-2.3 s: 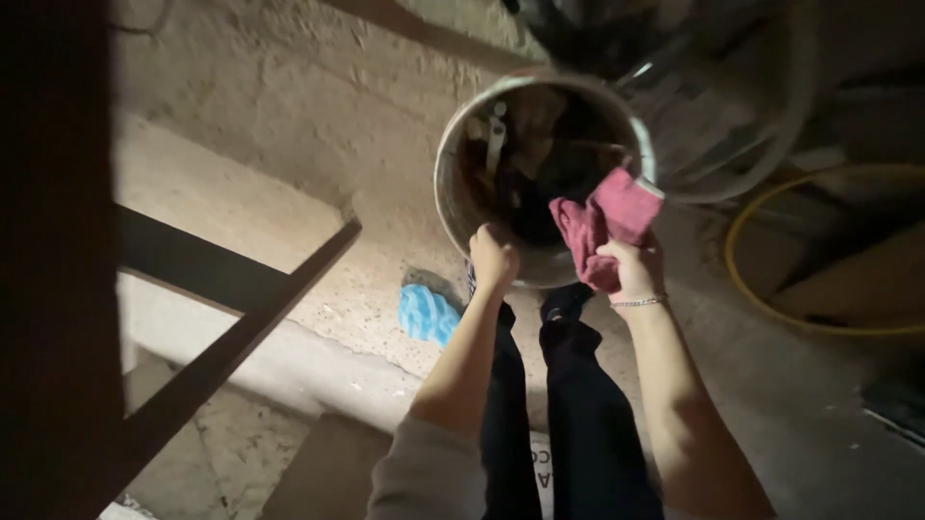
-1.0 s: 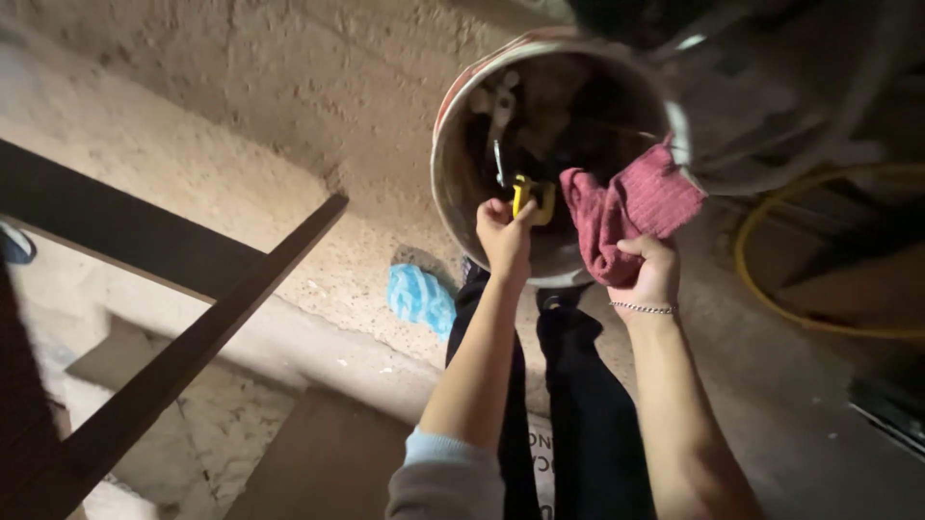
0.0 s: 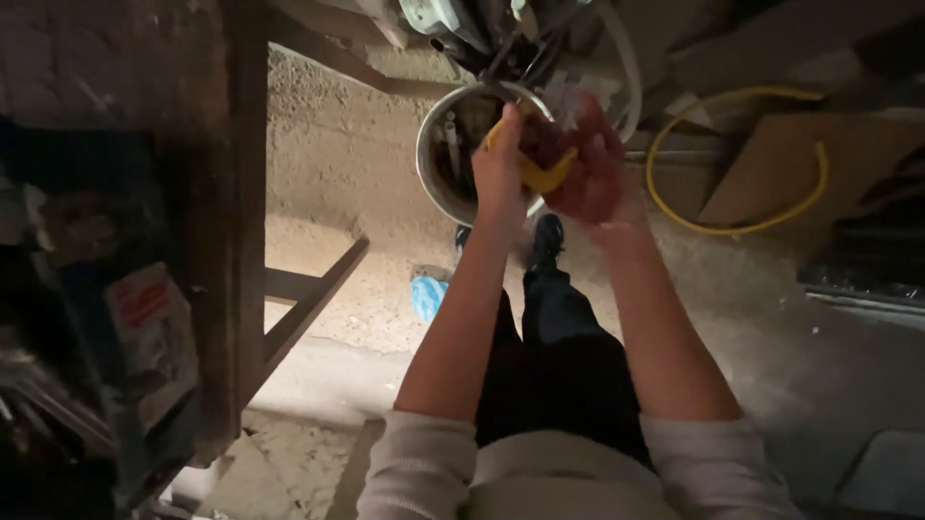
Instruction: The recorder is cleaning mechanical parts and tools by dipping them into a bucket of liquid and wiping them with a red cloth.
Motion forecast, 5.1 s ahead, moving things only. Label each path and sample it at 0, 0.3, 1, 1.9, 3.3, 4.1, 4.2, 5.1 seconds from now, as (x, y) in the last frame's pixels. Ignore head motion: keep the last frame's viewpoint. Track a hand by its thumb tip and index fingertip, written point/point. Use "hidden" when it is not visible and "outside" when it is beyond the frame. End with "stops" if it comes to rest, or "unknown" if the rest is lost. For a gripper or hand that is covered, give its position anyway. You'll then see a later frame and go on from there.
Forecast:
red cloth: (578, 170) (631, 142) (643, 124) (704, 108) (609, 110) (645, 94) (644, 109) (102, 270)
yellow C-clamp: (532, 165) (564, 123) (570, 152) (575, 175) (542, 145) (528, 135) (547, 133) (26, 402)
left hand: (516, 117)/(533, 119) (592, 111)/(579, 109) (595, 121)/(598, 118) (586, 97)/(607, 121) (459, 102)/(571, 82) (550, 75)/(560, 107) (557, 76)/(567, 94) outside
right hand: (605, 140)/(576, 118) (610, 141)/(625, 102) (613, 147)/(619, 119) (738, 80)/(678, 55) (566, 166)/(596, 90) (598, 107)/(612, 68) (628, 82)/(599, 70) (99, 239)/(70, 242)

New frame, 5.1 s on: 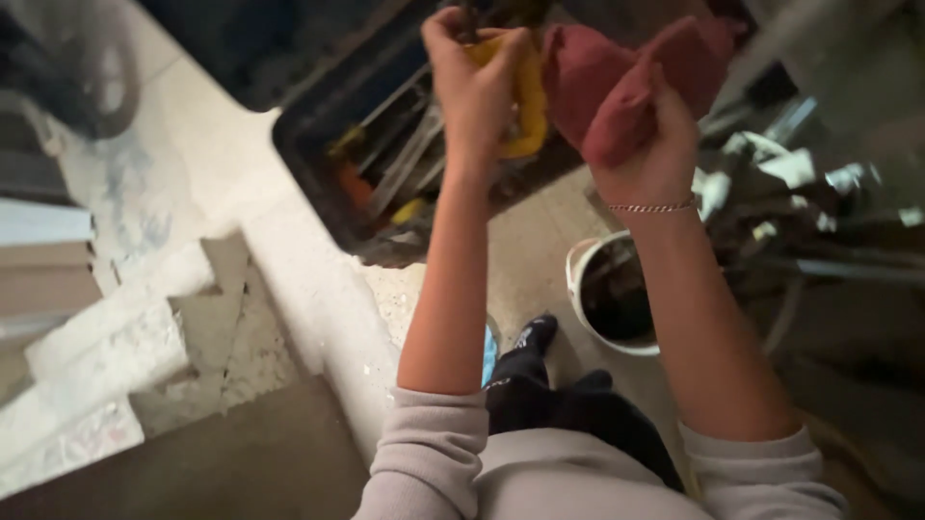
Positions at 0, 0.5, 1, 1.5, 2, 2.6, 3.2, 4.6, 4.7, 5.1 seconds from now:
red cloth: (624, 84) (540, 85) (632, 61) (814, 305) (669, 346) (606, 360) (596, 352) (689, 356) (694, 348) (703, 323)
yellow C-clamp: (520, 98) (393, 170) (367, 197) stops
shiny steel cylinder part: hidden hidden hidden hidden hidden hidden hidden (630, 313) (643, 315) (688, 311)
left hand: (521, 32)/(469, 13) (380, 122)/(341, 119) (556, 52)/(502, 15) (778, 262)/(769, 252) (609, 313)/(603, 314) (568, 322)/(563, 311) (590, 311)/(584, 303) (621, 304)/(622, 301) (630, 304)/(632, 301) (672, 312)/(672, 311)
right hand: (664, 71)/(643, 56) (523, 85)/(537, 63) (641, 78)/(641, 38) (827, 312)/(828, 279) (680, 346)/(685, 340) (620, 350)/(621, 357) (614, 342)/(618, 340) (706, 363)/(710, 354) (708, 359)/(707, 350) (682, 326)/(697, 328)

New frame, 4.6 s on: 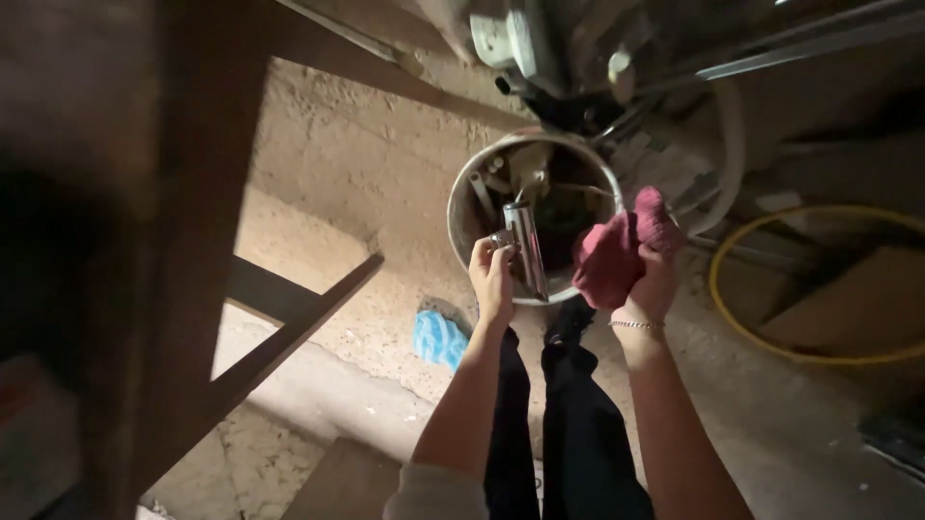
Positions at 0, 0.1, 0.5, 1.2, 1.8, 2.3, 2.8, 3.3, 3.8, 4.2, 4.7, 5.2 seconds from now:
red cloth: (622, 251) (617, 245) (581, 238) (629, 230) (921, 227) (703, 95) (770, 31) (844, 31) outside outside (20, 366) (58, 334)
shiny steel cylinder part: (523, 250) (532, 250) (548, 247) (556, 303) (445, 390) (583, 390) (587, 376) (513, 403) outside outside outside (68, 502)
left hand: (507, 247)/(505, 241) (507, 248)/(509, 240) (526, 260)/(534, 249) (510, 232)/(477, 214) (467, 233)/(507, 212) (598, 269)/(630, 232) (598, 228)/(626, 204) (482, 208)/(617, 167) outside outside (52, 464)/(50, 448) (144, 417)/(100, 417)
right hand: (645, 249)/(646, 231) (639, 250)/(635, 234) (552, 267)/(584, 242) (589, 265)/(599, 230) outside (697, 158)/(739, 140) (781, 65)/(714, 87) (809, 39)/(740, 31) outside outside (16, 414)/(59, 320) (58, 376)/(81, 296)

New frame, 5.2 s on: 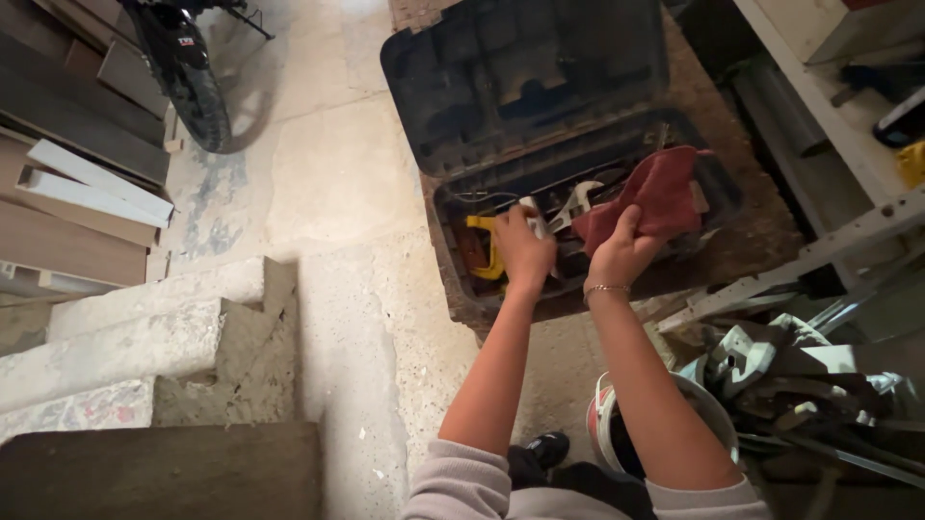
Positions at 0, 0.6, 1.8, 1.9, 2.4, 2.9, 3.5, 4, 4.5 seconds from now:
red cloth: (650, 199) (840, 250) (649, 485) (638, 478) (605, 452) (611, 447) (596, 452) (599, 467) (635, 477)
shiny steel cylinder part: (536, 228) (546, 249) stops
left hand: (545, 233)/(531, 211) (766, 225)/(746, 195) (630, 438)/(634, 425) (627, 438)/(629, 424) (635, 449)/(630, 442) (635, 444)/(627, 442) (607, 421)/(606, 416) (621, 430)/(617, 427) (606, 410)/(599, 404)
right hand: (636, 207)/(666, 200) (851, 267)/(832, 246) (657, 495)/(660, 491) (640, 485)/(644, 482) (627, 460)/(634, 465) (643, 458)/(637, 451) (597, 456)/(602, 451) (604, 473)/(608, 472) (632, 477)/(637, 481)

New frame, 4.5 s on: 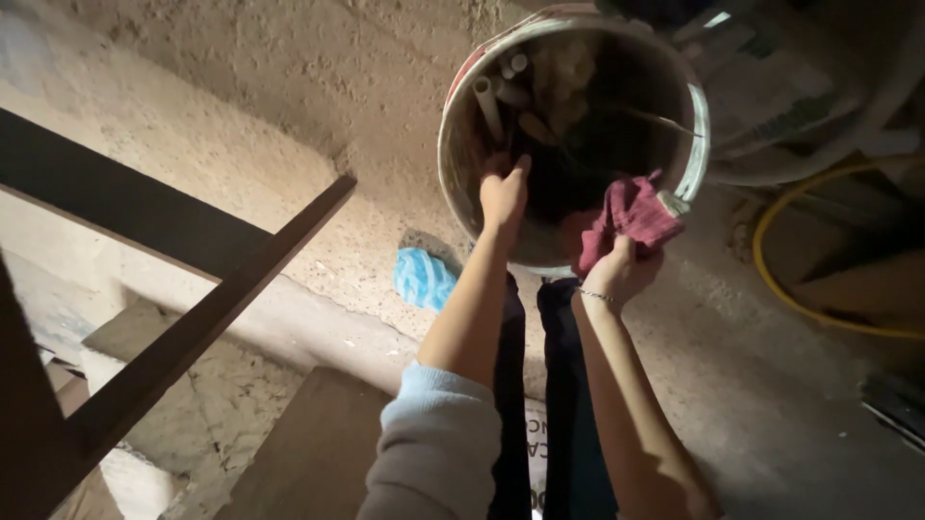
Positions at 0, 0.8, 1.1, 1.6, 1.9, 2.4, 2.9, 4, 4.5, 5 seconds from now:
red cloth: (630, 220) (627, 191) (612, 181) (612, 193) (609, 201) (631, 207) (652, 189) hidden hidden hidden
rusty metal wrench: hidden hidden hidden hidden hidden (521, 181) (592, 124) hidden hidden hidden
left hand: (526, 158)/(516, 154) (522, 187)/(495, 150) (528, 189)/(508, 161) (508, 188)/(497, 176) (539, 192)/(529, 188) (532, 216)/(523, 222) (600, 232)/(587, 223) unknown
right hand: (623, 230)/(640, 217) (619, 201)/(631, 197) (608, 200)/(622, 191) (604, 207)/(623, 197) (603, 213)/(627, 200) (632, 221)/(651, 201) (625, 208)/(681, 147) unknown

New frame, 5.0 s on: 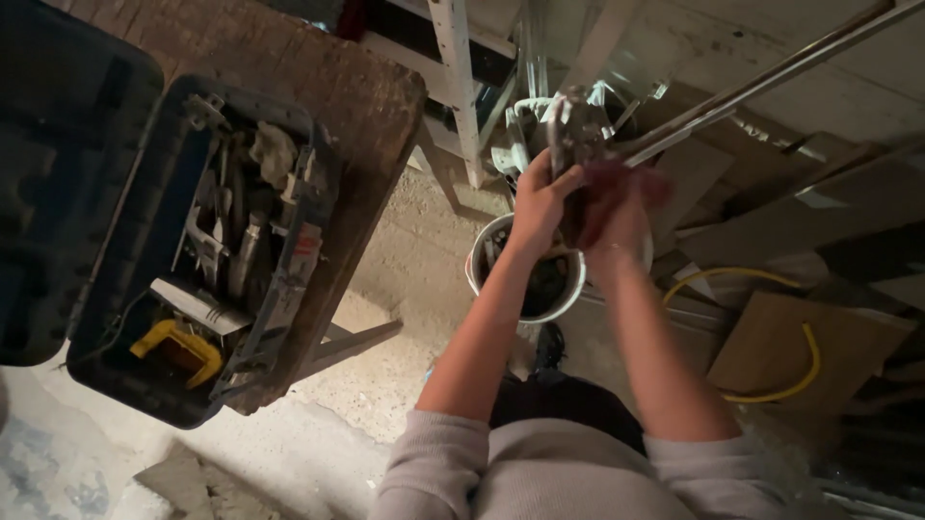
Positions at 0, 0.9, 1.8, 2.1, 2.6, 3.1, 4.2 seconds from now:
red cloth: (619, 195) (637, 135) (622, 144) (594, 155) (601, 145) (601, 129) (584, 156)
rusty metal wrench: (567, 166) (584, 198) (579, 203) (568, 200) (532, 190) (568, 193) (560, 178)
left hand: (580, 169)/(580, 150) (601, 202)/(605, 182) (584, 160)/(548, 165) (566, 148)/(565, 150) (528, 159)/(560, 159) (567, 156)/(588, 156) (569, 155)/(573, 142)
right hand: (640, 169)/(611, 160) (640, 115)/(622, 136) (615, 134)/(608, 133) (595, 153)/(595, 139) (594, 147)/(584, 127) (591, 126)/(588, 130) (577, 159)/(583, 141)

